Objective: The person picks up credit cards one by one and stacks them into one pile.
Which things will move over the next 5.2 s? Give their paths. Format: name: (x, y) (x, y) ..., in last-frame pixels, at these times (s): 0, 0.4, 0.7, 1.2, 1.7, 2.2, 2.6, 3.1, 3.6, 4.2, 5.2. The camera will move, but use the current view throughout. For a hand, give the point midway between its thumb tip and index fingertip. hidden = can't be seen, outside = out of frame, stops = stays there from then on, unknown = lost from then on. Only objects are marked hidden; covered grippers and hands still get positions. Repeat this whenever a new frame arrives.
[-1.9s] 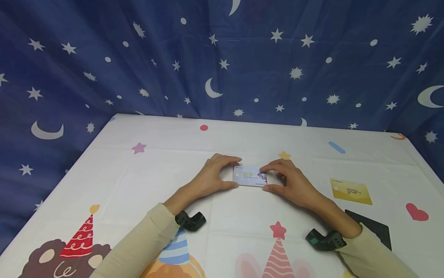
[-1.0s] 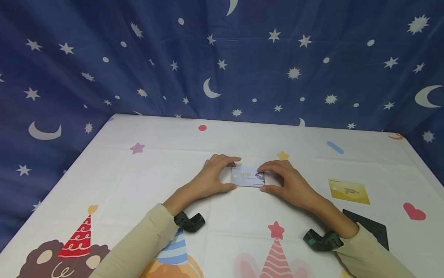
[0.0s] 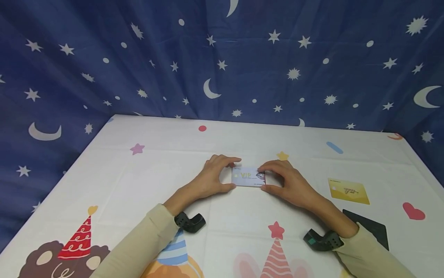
left hand: (237, 173) (237, 173) (237, 173) (237, 173) (237, 173) (240, 170) (267, 174) (307, 177) (322, 178) (330, 186) (331, 184)
right hand: (260, 180) (261, 180) (261, 179) (260, 179) (260, 180) (265, 176) (295, 172) (338, 179) (357, 186) (354, 192) (354, 192)

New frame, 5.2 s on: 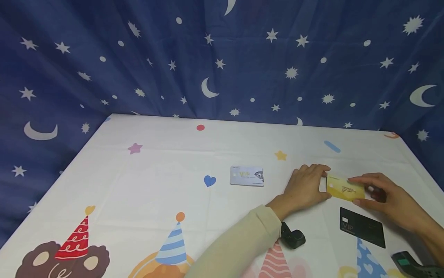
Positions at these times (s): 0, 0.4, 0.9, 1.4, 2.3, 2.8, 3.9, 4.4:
gold credit card: (345, 189) (346, 189) (344, 188) (346, 188) (346, 181) (332, 179) (279, 171) (263, 170)
left hand: (329, 182) (331, 181) (334, 184) (335, 183) (332, 175) (313, 171) (263, 166) (247, 166)
right hand: (351, 190) (351, 191) (350, 189) (351, 189) (359, 183) (344, 177) (292, 170) (275, 169)

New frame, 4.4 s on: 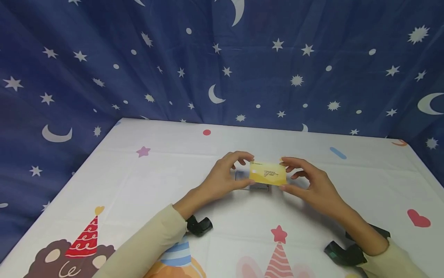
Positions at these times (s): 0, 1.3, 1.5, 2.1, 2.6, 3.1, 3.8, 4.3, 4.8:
gold credit card: (268, 174) (252, 180) stops
left hand: (252, 170) (239, 177) stops
right hand: (280, 174) (262, 182) (262, 183) (262, 183) (262, 184) (263, 184) (262, 183) (262, 183) (269, 179)

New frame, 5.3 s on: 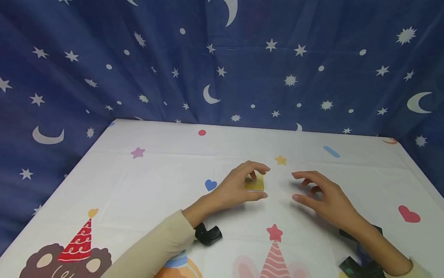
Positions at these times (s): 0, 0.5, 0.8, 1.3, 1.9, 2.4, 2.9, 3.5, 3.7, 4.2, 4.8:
black VIP card: (351, 236) (351, 236) (351, 236) (351, 236) (364, 230) (365, 227) (366, 226) (365, 226) (365, 226) (367, 225) (371, 218)
left hand: (267, 183) (306, 203) (321, 209) (338, 216) (344, 219) (349, 221) (349, 222) (350, 224) (351, 225) (349, 219) (351, 213)
right hand: (292, 186) (317, 198) (334, 207) (357, 217) (369, 227) (370, 232) (370, 231) (370, 232) (370, 232) (369, 227) (373, 224)

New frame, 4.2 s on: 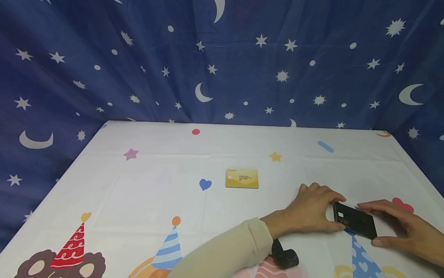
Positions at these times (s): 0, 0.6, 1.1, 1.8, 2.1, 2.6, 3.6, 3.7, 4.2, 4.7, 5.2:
black VIP card: (355, 221) (359, 214) (358, 209) (347, 201) (337, 199) (319, 195) (275, 179) (271, 178) (252, 177) (244, 176) (241, 177)
left hand: (343, 213) (345, 208) (344, 204) (330, 195) (319, 192) (304, 188) (260, 174) (256, 173) (240, 174) (232, 173) (230, 175)
right hand: (363, 222) (367, 218) (368, 212) (360, 204) (349, 202) (333, 195) (289, 180) (285, 179) (265, 177) (256, 177) (253, 179)

